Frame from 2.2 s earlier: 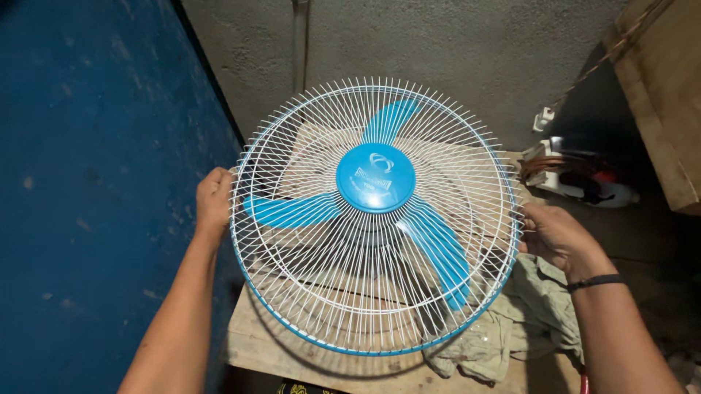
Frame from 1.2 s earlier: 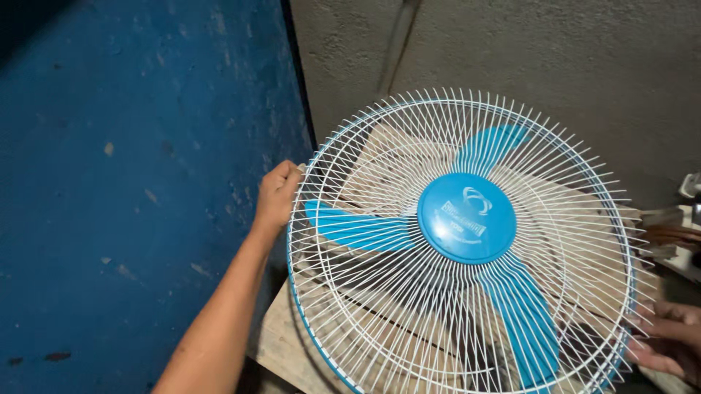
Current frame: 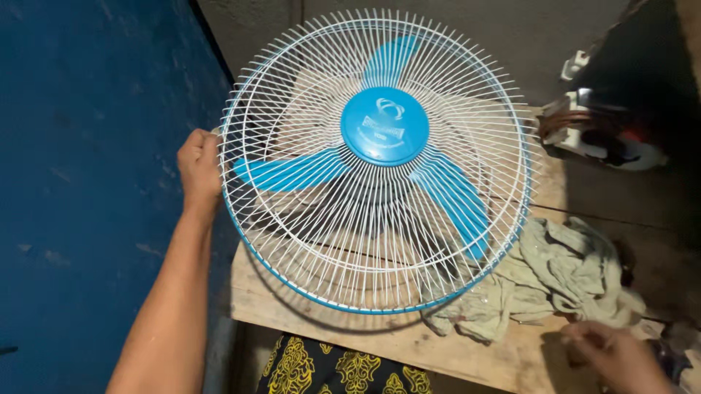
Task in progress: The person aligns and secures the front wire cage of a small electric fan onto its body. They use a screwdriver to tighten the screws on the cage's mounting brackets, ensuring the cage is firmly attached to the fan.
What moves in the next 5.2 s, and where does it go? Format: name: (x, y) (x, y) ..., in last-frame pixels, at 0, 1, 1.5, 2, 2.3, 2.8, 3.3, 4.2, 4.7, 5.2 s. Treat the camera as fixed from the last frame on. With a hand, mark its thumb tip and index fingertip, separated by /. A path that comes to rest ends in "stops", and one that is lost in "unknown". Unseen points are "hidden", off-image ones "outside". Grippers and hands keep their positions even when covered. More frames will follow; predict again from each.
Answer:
electric fan with white wire cage and blue blades: (379, 162) (377, 152) (376, 153) (363, 149) (363, 149) (379, 146) (393, 145) (395, 169) (387, 172) (392, 176)
small metal screw: hidden hidden hidden (260, 258) (271, 259) (332, 270) (383, 281) (411, 292) (437, 316) (416, 320)
left hand: (214, 136)/(222, 145) (205, 165)/(215, 179) (211, 171)/(218, 183) (219, 190)/(228, 201) (227, 194)/(230, 203) (261, 224)/(271, 223) (325, 270)/(331, 269) (363, 297)/(368, 285) (362, 303)/(367, 298) (364, 312)/(367, 305)

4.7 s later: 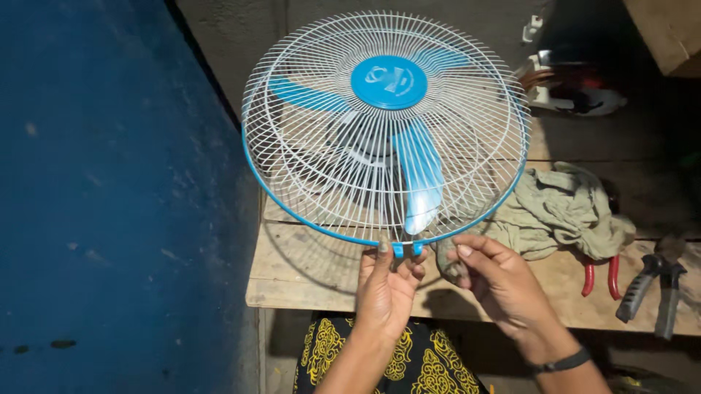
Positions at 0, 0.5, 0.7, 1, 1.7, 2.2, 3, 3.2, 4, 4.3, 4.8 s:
small metal screw: (452, 250) (434, 256) (435, 259) (430, 255) (426, 252) (428, 249) (410, 240) (408, 239) (407, 236) (406, 235) (398, 235)
left hand: (383, 245)/(387, 244) (386, 253)/(388, 251) (384, 253)/(387, 251) (382, 252)/(385, 251) (380, 248)/(384, 247) (382, 248)/(384, 244) (362, 234)/(364, 238) (361, 232)/(364, 234) (356, 226)/(359, 234) (358, 226)/(362, 232) (352, 229)/(354, 234)
right hand: (466, 250)/(455, 242) (453, 257)/(450, 253) (455, 256)/(454, 253) (446, 255)/(447, 252) (445, 250)/(444, 247) (444, 249)/(445, 246) (428, 241)/(431, 241) (425, 236)/(431, 237) (426, 236)/(426, 226) (423, 232)/(420, 236) (415, 233)/(414, 239)

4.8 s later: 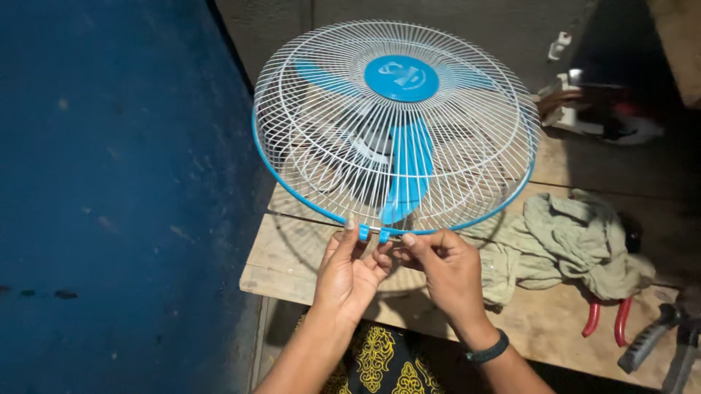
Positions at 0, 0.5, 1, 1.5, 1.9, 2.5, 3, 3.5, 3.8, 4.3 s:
electric fan with white wire cage and blue blades: (396, 125) (391, 121) (385, 121) (377, 119) (371, 117) (347, 107) (311, 98) (307, 99) stops
small metal screw: (396, 238) (386, 241) (393, 244) (360, 225) (282, 220) (236, 189) (208, 171) (216, 172) stops
left hand: (352, 225)/(354, 230) (344, 225)/(347, 230) (343, 226)/(348, 232) (339, 229)/(343, 232) (330, 235)/(324, 227) (240, 183)/(250, 185) (228, 177)/(247, 187) stops
right hand: (414, 238)/(413, 244) (400, 242)/(398, 246) (408, 249)/(408, 244) (370, 227)/(369, 213) (292, 206)/(281, 202) (185, 156)/(185, 154) (198, 170)/(202, 174) (208, 168)/(211, 174) (210, 171)/(216, 176) (214, 167)/(217, 178)

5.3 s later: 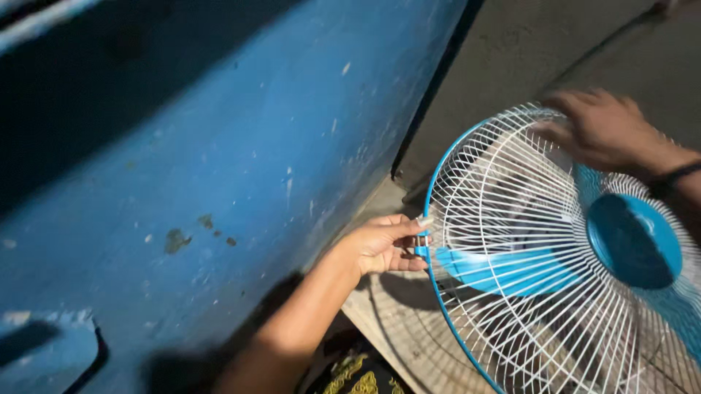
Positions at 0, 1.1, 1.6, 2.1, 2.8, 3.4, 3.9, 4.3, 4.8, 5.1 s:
electric fan with white wire cage and blue blades: (592, 254) (633, 286) (630, 315) (627, 318) (612, 318) (607, 307) (598, 310) (603, 297) (606, 294) (611, 303)
left hand: (420, 225)/(418, 231) (508, 154)/(494, 155) (575, 190)/(568, 190) (588, 206)/(575, 200) (583, 212)/(568, 206) (563, 211)/(560, 207) (542, 208)/(549, 200) (560, 200)/(554, 200) (562, 202)/(558, 201) (565, 201)/(561, 200)

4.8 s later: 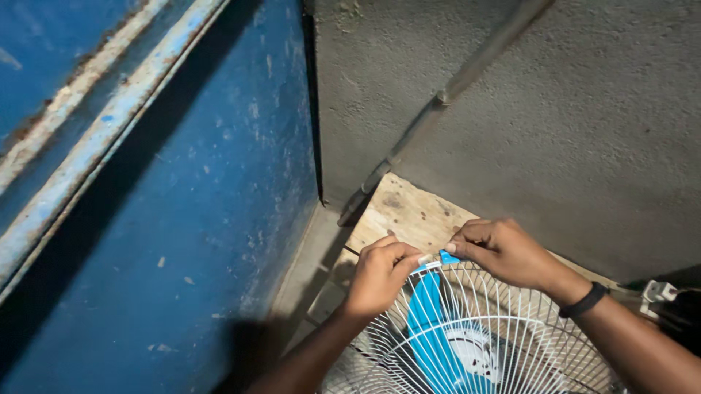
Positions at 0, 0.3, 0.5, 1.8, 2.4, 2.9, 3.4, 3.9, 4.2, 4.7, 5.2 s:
electric fan with white wire cage and blue blades: (471, 350) (477, 358) (477, 360) (491, 385) (495, 384) (490, 377) (492, 374) (493, 373) (491, 370) stops
left hand: (419, 259)/(418, 254) (422, 256)/(421, 252) (424, 256)/(421, 253) (435, 263)/(428, 260) (434, 260)/(427, 258) (433, 260)/(429, 256) (436, 260)/(431, 255) (437, 261)/(431, 255) (438, 268)/(434, 243) stops

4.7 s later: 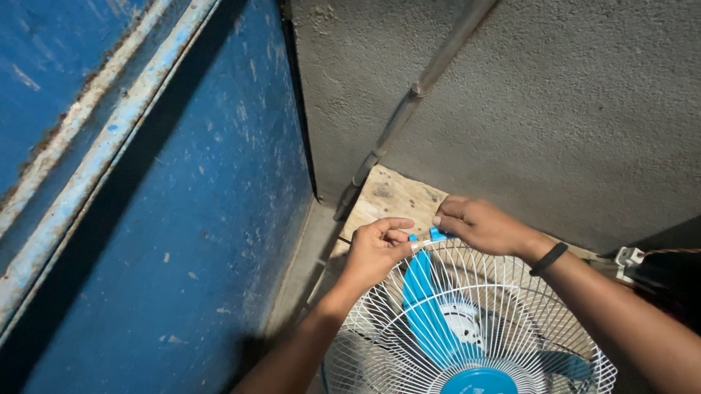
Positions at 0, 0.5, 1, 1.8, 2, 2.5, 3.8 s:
right hand: (440, 224)/(441, 225) (437, 227)/(439, 225) (437, 228)/(441, 230) (434, 227)/(438, 227) (436, 231)/(442, 233) (437, 230)/(440, 231) (429, 236)/(430, 228)

